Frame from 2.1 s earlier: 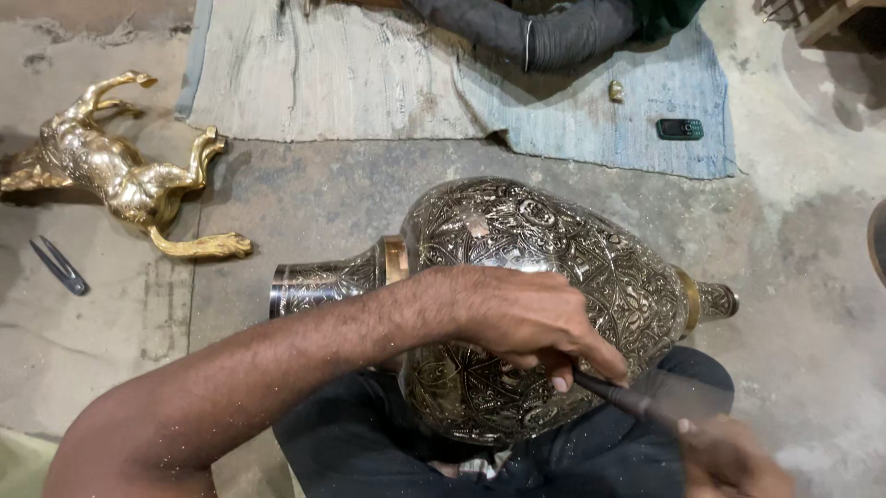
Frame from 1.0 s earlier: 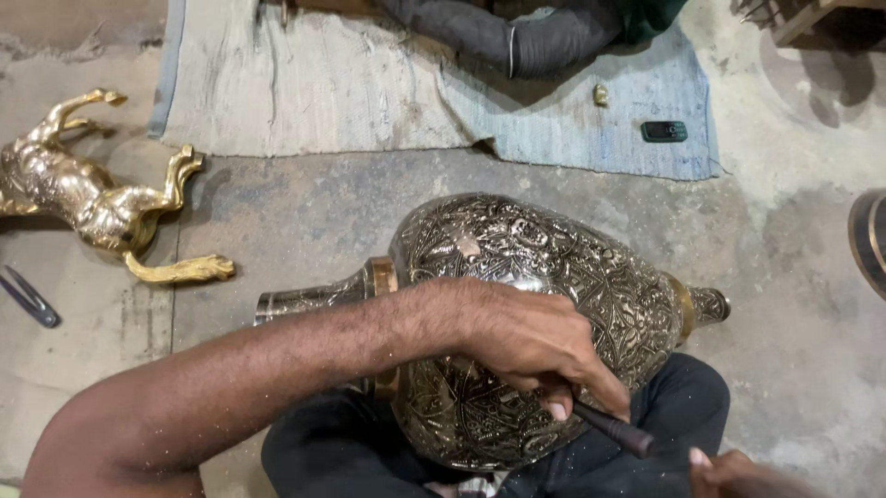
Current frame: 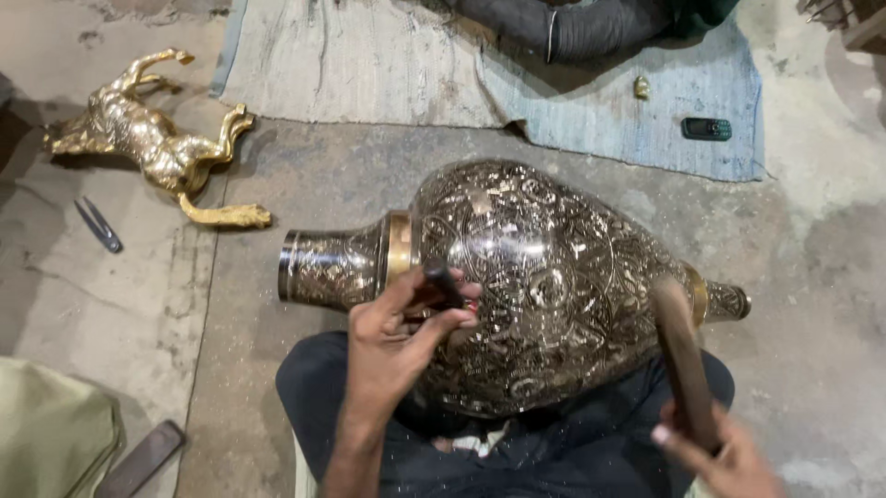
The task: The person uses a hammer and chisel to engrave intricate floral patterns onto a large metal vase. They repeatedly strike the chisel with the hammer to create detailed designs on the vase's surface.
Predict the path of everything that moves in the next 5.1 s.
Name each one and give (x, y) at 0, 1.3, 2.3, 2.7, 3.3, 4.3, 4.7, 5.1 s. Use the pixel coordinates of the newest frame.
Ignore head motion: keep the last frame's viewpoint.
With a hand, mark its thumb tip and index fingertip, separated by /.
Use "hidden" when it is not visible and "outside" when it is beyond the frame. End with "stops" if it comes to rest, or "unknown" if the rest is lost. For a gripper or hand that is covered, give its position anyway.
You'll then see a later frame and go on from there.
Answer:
dark metal chisel: (446, 285) (466, 304) hidden hidden hidden (471, 305) stops
wooden hammer stick: (685, 367) (622, 275) (562, 290) (546, 294) (593, 297) (551, 229) (511, 269) (480, 242)
left hand: (458, 305)/(453, 270) (482, 322)/(477, 284) (479, 326)/(483, 307) (476, 330)/(487, 314) (484, 325)/(492, 312) (478, 326)/(486, 291) (476, 326)/(488, 309) (471, 325)/(482, 297)
right hand: (657, 432)/(668, 413) (720, 327)/(711, 288) (705, 309)/(674, 272) (684, 311)/(662, 276) (720, 311)/(700, 287) (680, 304)/(664, 270) (667, 309)/(651, 283) (663, 314)/(651, 275)

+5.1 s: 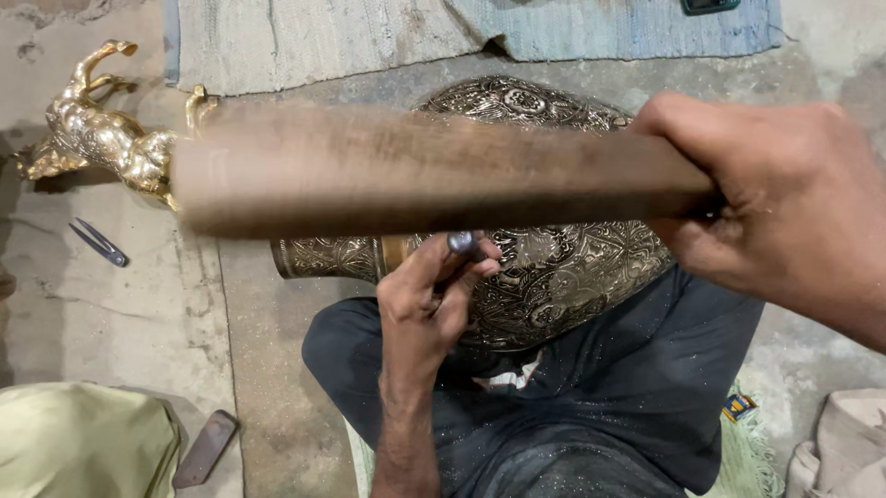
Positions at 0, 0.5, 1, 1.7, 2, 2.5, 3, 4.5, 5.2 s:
dark metal chisel: (464, 246) (463, 244) hidden hidden hidden hidden hidden (479, 261) (494, 246)
wooden hammer stick: (457, 173) (371, 174) (484, 236) (494, 241) (475, 225) (507, 251) (535, 258) (641, 177) (604, 180)
left hand: (468, 264)/(472, 232) (482, 262)/(476, 230) (484, 269)/(483, 251) (473, 277)/(488, 262) (466, 276)/(479, 260) (454, 265)/(471, 241) (446, 259)/(465, 235) (508, 271)/(496, 237) (506, 260)/(514, 236)
right hand: (672, 206)/(651, 165) (640, 208)/(633, 159) (651, 202)/(633, 177) (654, 213)/(640, 181) (664, 209)/(659, 187) (678, 229)/(669, 202) (687, 236)/(684, 215) (725, 215)/(701, 160) (763, 165)/(729, 137)

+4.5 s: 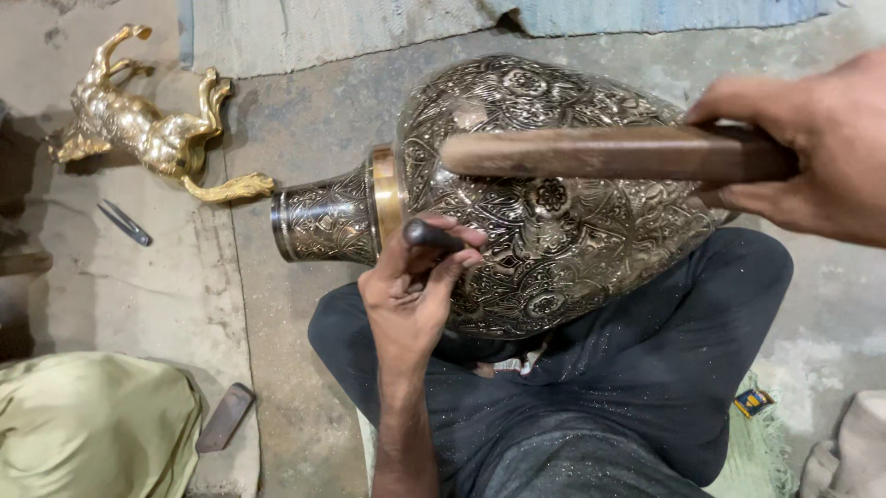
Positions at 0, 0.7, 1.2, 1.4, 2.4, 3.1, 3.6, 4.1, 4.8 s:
dark metal chisel: (436, 238) (453, 224) (483, 217) (487, 221) hidden hidden hidden (471, 219) hidden
wooden hammer stick: (619, 154) (576, 157) (586, 158) (560, 156) (473, 200) (537, 188) (546, 188) (465, 107) (523, 201)
left hand: (467, 249)/(452, 214) (467, 239)/(472, 214) (498, 222)/(485, 190) (511, 231)/(490, 195) (497, 239)/(492, 227) (496, 252)/(506, 235) (491, 239)/(496, 216) (490, 233)/(484, 203) (480, 241)/(488, 232)
right hand: (705, 196)/(682, 136) (743, 142)/(705, 110) (714, 154)/(716, 139) (708, 141)/(712, 130) (682, 138)/(660, 101) (705, 154)/(675, 111) (717, 142)/(688, 118) (679, 127)/(653, 89) (740, 156)/(685, 108)

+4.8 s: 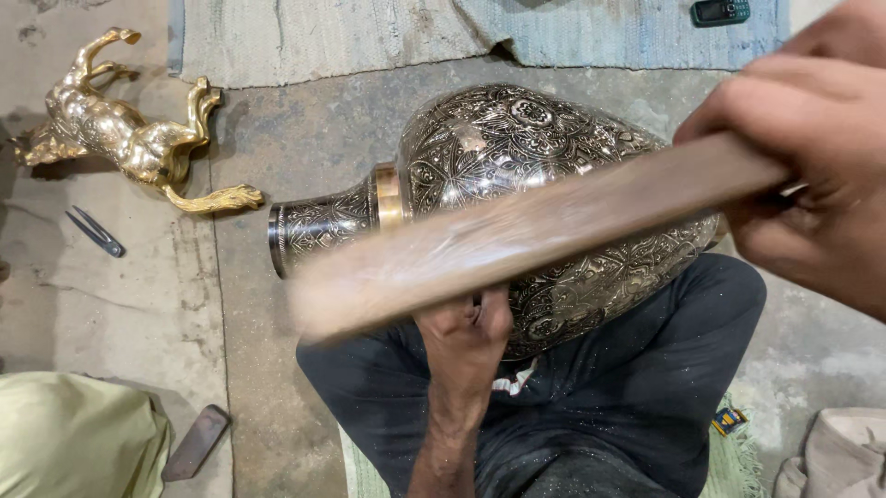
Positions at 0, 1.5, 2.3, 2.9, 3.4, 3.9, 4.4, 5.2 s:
dark metal chisel: hidden (512, 237) (519, 239) (524, 241) (458, 213) (555, 258) (544, 258) (561, 257)
wooden hammer stick: (540, 232) (558, 158) (603, 212) (706, 193) (696, 235) (716, 274) (683, 275) (734, 240)
left hand: (491, 268)/(501, 260) (498, 267)/(502, 224) (502, 262)/(517, 239) (498, 260)/(514, 226) (469, 244)/(470, 206) (503, 265)/(553, 242) (515, 266)/(558, 242) (511, 264)/(562, 237)
right hand: (748, 200)/(700, 155) (720, 214)/(698, 178) (758, 226)/(734, 196) (856, 232)/(813, 204) (717, 340)/(747, 293) (739, 369)/(754, 336) (730, 356)/(753, 325) (725, 350)/(735, 324)

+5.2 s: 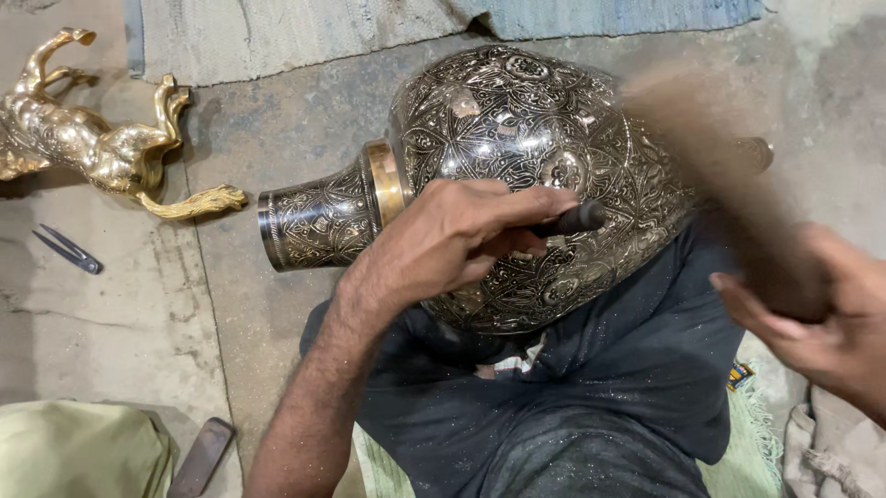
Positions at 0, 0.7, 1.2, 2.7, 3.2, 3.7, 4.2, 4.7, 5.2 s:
dark metal chisel: (570, 221) (573, 225) (464, 102) (591, 226) (585, 235) (592, 235) (594, 239) (596, 235) (602, 222)
wooden hammer stick: (730, 194) (829, 233) (676, 231) (669, 267) (670, 252) (680, 244) (841, 240) (817, 250) (680, 227)
left hand: (518, 236)/(572, 199) (531, 241)/(579, 206) (479, 131)/(487, 97) (540, 240)/(592, 215) (538, 241)/(588, 222) (538, 230)/(595, 218) (535, 241)/(605, 220) (526, 243)/(601, 214) (561, 235)/(612, 206)
right hand: (731, 303)/(737, 276) (751, 272)/(761, 262) (717, 315)/(730, 292) (716, 343)/(726, 312) (705, 322)/(710, 300) (698, 317)/(723, 291) (702, 312)/(720, 300) (715, 315)/(726, 304) (703, 321)/(717, 296)

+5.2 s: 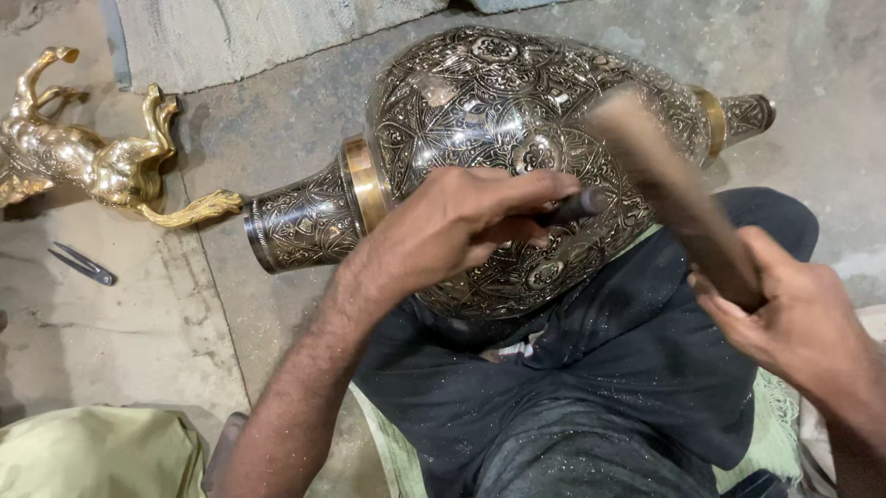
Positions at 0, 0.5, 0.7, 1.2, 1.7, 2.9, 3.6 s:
dark metal chisel: (574, 208) (571, 219) (574, 217) (570, 223) (544, 228) (549, 219) (539, 229)
wooden hammer stick: (678, 201) (758, 202) (793, 212) (696, 219) (663, 215) (677, 211) (670, 217)
left hand: (536, 223)/(582, 190) (519, 235)/(570, 195) (521, 232)/(573, 199) (525, 231)/(575, 202) (516, 228)/(569, 198) (522, 231)/(570, 193) (523, 226)/(568, 204)
right hand: (705, 301)/(721, 273) (705, 274)/(714, 262) (719, 253)/(732, 258) (721, 264)/(733, 238) (739, 258)/(737, 224) (750, 248)/(752, 222) (752, 254)/(747, 218)

